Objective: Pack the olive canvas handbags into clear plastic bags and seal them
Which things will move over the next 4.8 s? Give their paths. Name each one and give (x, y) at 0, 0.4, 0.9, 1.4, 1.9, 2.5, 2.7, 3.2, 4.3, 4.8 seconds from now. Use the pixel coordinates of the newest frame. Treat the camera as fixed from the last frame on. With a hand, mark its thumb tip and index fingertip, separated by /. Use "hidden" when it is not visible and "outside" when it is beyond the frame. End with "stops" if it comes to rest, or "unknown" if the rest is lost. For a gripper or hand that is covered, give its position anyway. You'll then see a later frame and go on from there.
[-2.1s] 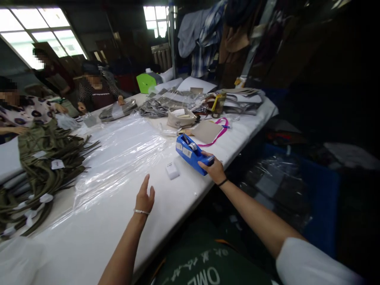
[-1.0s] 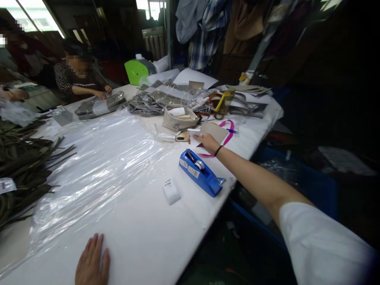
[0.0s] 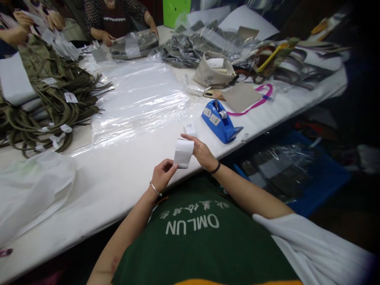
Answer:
white barcode label strip: (183, 153) (189, 157) (187, 170) (188, 161) (189, 159) (187, 152) (182, 149) (184, 151) (184, 145) (182, 144)
left hand: (179, 165)/(177, 167) (182, 162)/(178, 167) (185, 156)/(178, 161) (184, 154)/(180, 156) (186, 150)/(182, 154) (190, 159)/(189, 160) (186, 155)/(185, 156) (188, 158)/(191, 160) (189, 152)/(190, 155) (185, 150)/(185, 153)
right hand: (189, 143)/(180, 139) (195, 149)/(192, 146) (195, 173)/(187, 165) (193, 159)/(189, 157) (194, 158)/(191, 157) (206, 129)/(201, 132) (197, 145)/(195, 149) (192, 151)/(193, 153) (190, 146)/(191, 148) (188, 144)/(188, 146)

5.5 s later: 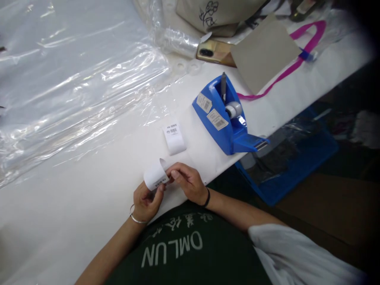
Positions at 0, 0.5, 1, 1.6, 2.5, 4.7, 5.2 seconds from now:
white barcode label strip: (156, 175) (154, 174) (154, 173) (153, 173) (145, 255) outside outside
white barcode label strip: (175, 139) (175, 138) (174, 141) (171, 144) (177, 237) (157, 264) (155, 284)
left hand: (163, 189)/(163, 184) (161, 188)/(162, 183) (161, 188)/(161, 180) (160, 185)/(161, 182) (162, 273)/(162, 260) outside outside
right hand: (174, 173)/(169, 174) (169, 146)/(179, 130) (174, 143)/(178, 131) (175, 142)/(179, 140) (156, 273)/(152, 240) unknown

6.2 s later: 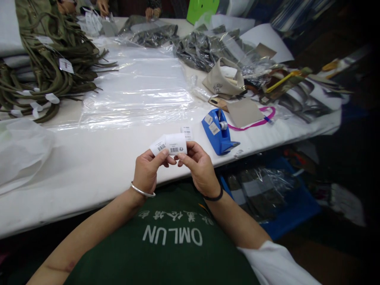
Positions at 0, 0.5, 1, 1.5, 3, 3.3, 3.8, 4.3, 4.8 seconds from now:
white barcode label strip: (159, 146) (159, 148) (160, 150) (163, 150) stops
white barcode label strip: (176, 144) (178, 146) (179, 148) (184, 144) stops
left hand: (169, 150)/(170, 155) (170, 153)/(172, 158) (172, 155)/(173, 160) (172, 157)/(175, 156) (173, 159)/(176, 158) stops
right hand: (178, 155)/(180, 148) (180, 157)/(183, 149) (181, 159)/(185, 150) (187, 155)/(191, 145) stops

